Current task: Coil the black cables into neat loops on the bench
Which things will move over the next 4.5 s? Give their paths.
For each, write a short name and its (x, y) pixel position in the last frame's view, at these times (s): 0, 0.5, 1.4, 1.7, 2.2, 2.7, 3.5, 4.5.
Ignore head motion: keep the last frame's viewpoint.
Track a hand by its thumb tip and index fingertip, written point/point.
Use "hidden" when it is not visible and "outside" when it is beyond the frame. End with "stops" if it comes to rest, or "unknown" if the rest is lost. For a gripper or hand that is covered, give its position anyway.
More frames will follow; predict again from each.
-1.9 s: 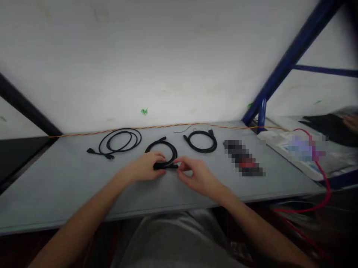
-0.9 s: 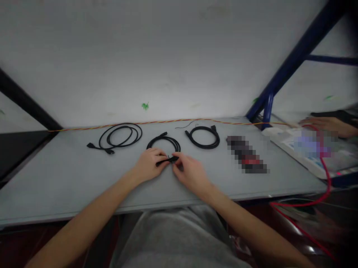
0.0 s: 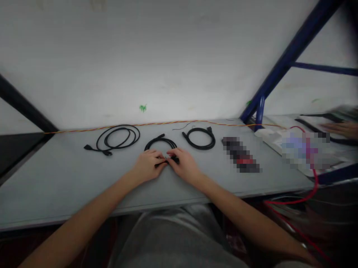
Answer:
left hand: (166, 163)/(168, 163) (166, 163)/(168, 163) (163, 157)/(165, 158) (162, 155)/(164, 157) (164, 153)/(166, 154) (165, 162)/(166, 161) (165, 162)/(168, 164) (158, 162)/(162, 161)
right hand: (170, 158)/(167, 154) (171, 165)/(167, 163) (172, 165)/(167, 161) (173, 164)/(168, 162) (171, 163)/(167, 161) (170, 163)/(167, 161) (171, 162)/(167, 163) (182, 158)/(178, 151)

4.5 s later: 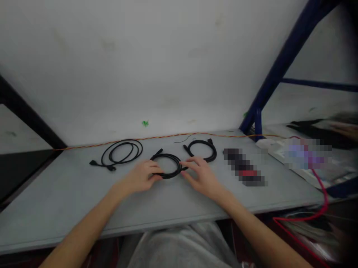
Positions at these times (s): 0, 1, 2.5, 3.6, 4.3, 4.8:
coiled black cable: (166, 165) (205, 147) (200, 147) stops
loosely looped black cable: (122, 152) (122, 152) (131, 156) (169, 180) (164, 180) (162, 172)
left hand: (161, 177)/(165, 175) (214, 141)/(210, 140) (120, 154)/(122, 148) (147, 153)/(143, 155) (158, 166)/(160, 159) (154, 158)/(155, 156)
right hand: (184, 172)/(180, 165) (200, 171)/(193, 168) (184, 176)/(178, 177) (173, 159)/(176, 161) (167, 162)/(166, 158) (175, 157)/(174, 159)

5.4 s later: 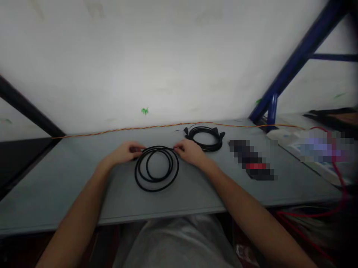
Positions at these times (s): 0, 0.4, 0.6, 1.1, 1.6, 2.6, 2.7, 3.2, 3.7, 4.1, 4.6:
loosely looped black cable: (157, 167) (153, 160) (155, 160) (162, 158) (162, 155) (163, 155) (163, 156) (164, 154) (164, 152) (169, 158) (170, 163)
left hand: (144, 154)/(146, 150) (134, 150)/(137, 145) (138, 154)/(140, 146) (146, 169)/(150, 148) (147, 162)/(145, 152) (150, 167)/(152, 147) (150, 166)/(152, 148) (150, 161)/(154, 151) (153, 163)/(157, 154) (161, 170)/(166, 160) (169, 188)/(174, 149)
right hand: (176, 149)/(174, 149) (182, 149)/(177, 148) (183, 149)/(180, 149) (184, 148)/(178, 143) (181, 148)/(174, 140) (180, 154)/(174, 145) (180, 155)/(174, 146) (177, 164)/(176, 151) (179, 159)/(178, 151) (175, 153)/(176, 148) (172, 152)/(167, 146)

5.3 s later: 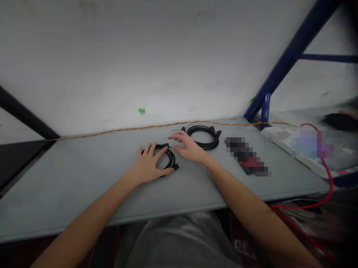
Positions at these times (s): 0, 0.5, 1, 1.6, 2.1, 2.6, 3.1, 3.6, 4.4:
loosely looped black cable: (159, 158) (154, 156) (152, 156) (158, 160) (158, 160) (157, 159) (157, 159) (151, 155) (160, 153)
left hand: (172, 171)/(167, 148) (171, 167)/(170, 150) (168, 169)/(166, 150) (168, 179)/(173, 160) (167, 181)/(173, 161) (168, 178)/(171, 158) (168, 177)/(171, 158) (163, 156)/(162, 146) (154, 152)/(155, 141)
right hand: (175, 148)/(168, 139) (171, 169)/(170, 164) (178, 162)/(178, 160) (166, 149)/(162, 143) (175, 145)/(172, 144) (178, 146)/(178, 147) (179, 144)/(178, 144) (164, 150)/(163, 153) (172, 148)/(167, 143)

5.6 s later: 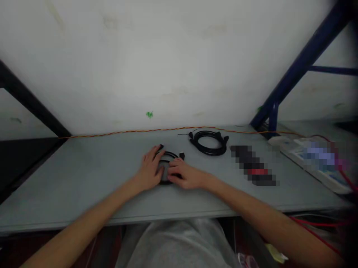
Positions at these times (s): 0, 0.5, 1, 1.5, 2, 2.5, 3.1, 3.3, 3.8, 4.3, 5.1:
loosely looped black cable: (167, 167) (165, 169) (166, 172) (166, 174) (165, 174) (165, 178) (165, 179) (166, 180) (166, 181) (168, 180) (170, 179)
left hand: (162, 167)/(166, 154) (159, 160)/(167, 156) (163, 160)/(166, 159) (159, 162)/(167, 159) (160, 162)/(165, 158) (162, 159)/(165, 151) (164, 165)/(165, 166) (165, 166)/(166, 166) (164, 162)/(166, 158) (162, 160)/(166, 154) (168, 199)/(168, 200)
right hand: (169, 178)/(173, 183) (177, 168)/(173, 158) (177, 162)/(172, 159) (184, 161)/(174, 158) (174, 162)/(169, 159) (172, 165)/(164, 163) (178, 158)/(172, 150) (175, 160)/(172, 151) (171, 167)/(172, 151) (174, 168)/(170, 154) (177, 204)/(172, 204)

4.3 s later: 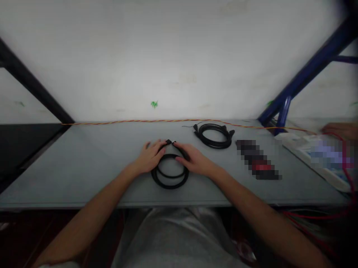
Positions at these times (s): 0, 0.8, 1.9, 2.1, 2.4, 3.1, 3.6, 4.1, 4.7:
loosely looped black cable: (170, 169) (173, 168) (173, 157) (174, 147) (174, 147) (175, 146) (174, 147) (176, 150) (175, 153)
left hand: (165, 150)/(169, 144) (170, 186)/(170, 188) (164, 160)/(168, 147) (165, 145)/(160, 141) (166, 147)/(161, 144) (171, 151)/(162, 137) (167, 150)/(167, 139) (167, 153)/(169, 139) (165, 155)/(171, 141)
right hand: (177, 158)/(173, 144) (179, 192)/(174, 192) (187, 155)/(185, 152) (186, 146)/(186, 145) (186, 147)/(187, 144) (182, 150)/(189, 137) (186, 142)/(187, 138) (184, 149)/(183, 140) (186, 147)/(181, 141)

